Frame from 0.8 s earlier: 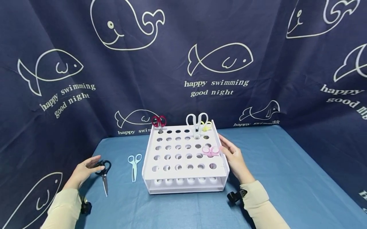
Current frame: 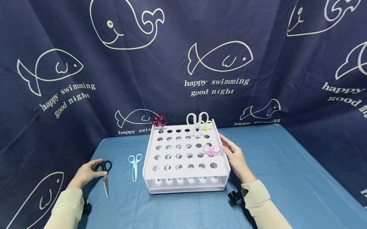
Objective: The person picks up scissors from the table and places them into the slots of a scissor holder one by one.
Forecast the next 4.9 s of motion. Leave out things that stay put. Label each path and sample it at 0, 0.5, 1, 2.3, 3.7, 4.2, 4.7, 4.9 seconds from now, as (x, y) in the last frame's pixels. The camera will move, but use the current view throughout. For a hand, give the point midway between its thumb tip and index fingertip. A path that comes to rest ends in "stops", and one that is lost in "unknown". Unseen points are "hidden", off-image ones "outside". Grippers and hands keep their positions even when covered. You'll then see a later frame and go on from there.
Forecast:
black-handled scissors: (105, 175) (105, 175) (100, 175) (102, 166) (107, 143) (108, 136) (111, 129) (112, 127)
left hand: (108, 168) (107, 168) (99, 168) (96, 154) (102, 132) (103, 125) (106, 117) (106, 114)

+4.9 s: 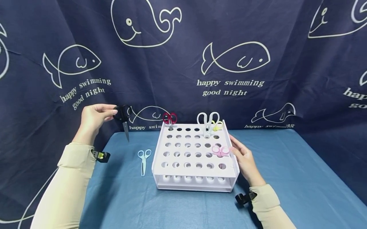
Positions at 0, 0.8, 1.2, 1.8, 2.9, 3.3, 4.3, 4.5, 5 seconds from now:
black-handled scissors: (124, 122) (132, 110) (140, 105) (149, 105) (165, 112) (169, 115) (174, 120) (174, 122) (175, 125)
left hand: (119, 109) (125, 98) (133, 92) (141, 92) (158, 101) (163, 104) (169, 110) (170, 111) (170, 115)

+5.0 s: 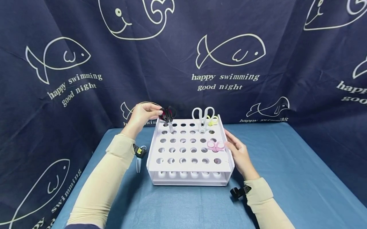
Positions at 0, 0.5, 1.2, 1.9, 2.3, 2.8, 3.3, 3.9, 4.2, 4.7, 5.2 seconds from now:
black-handled scissors: (170, 122) (171, 125) (173, 128) stops
left hand: (165, 111) (168, 115) (169, 120) (171, 123) (171, 123) (171, 121) (170, 120) (166, 117) (162, 115) (153, 115) (150, 115)

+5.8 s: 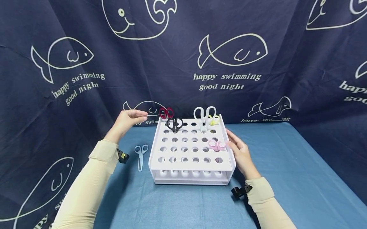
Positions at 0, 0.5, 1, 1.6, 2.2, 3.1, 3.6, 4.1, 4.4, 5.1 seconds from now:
left hand: (149, 117) (148, 118) (145, 121) (143, 122) (142, 125) (140, 129) (141, 132) (141, 135) (142, 137) (144, 143)

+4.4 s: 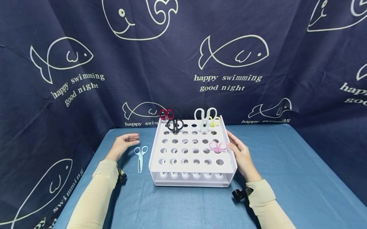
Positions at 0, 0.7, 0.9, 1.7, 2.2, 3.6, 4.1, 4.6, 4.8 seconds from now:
light blue scissors: (140, 157) (140, 157) (140, 157) (141, 156) (141, 156) (146, 150) (146, 150) (146, 146) (147, 145)
left hand: (141, 138) (144, 144) (144, 146) (143, 150) (142, 152) (139, 147) (139, 146) (140, 143) (141, 141)

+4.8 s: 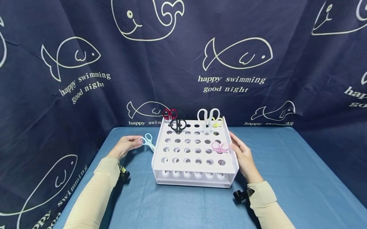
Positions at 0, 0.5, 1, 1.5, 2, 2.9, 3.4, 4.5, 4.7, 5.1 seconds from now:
light blue scissors: (150, 144) (153, 142) (155, 138) (152, 133) (150, 126) (145, 110) (150, 108) (160, 120) (162, 124) (166, 129)
left hand: (144, 140) (148, 136) (151, 132) (146, 126) (143, 119) (138, 104) (142, 102) (152, 111) (154, 113) (159, 118)

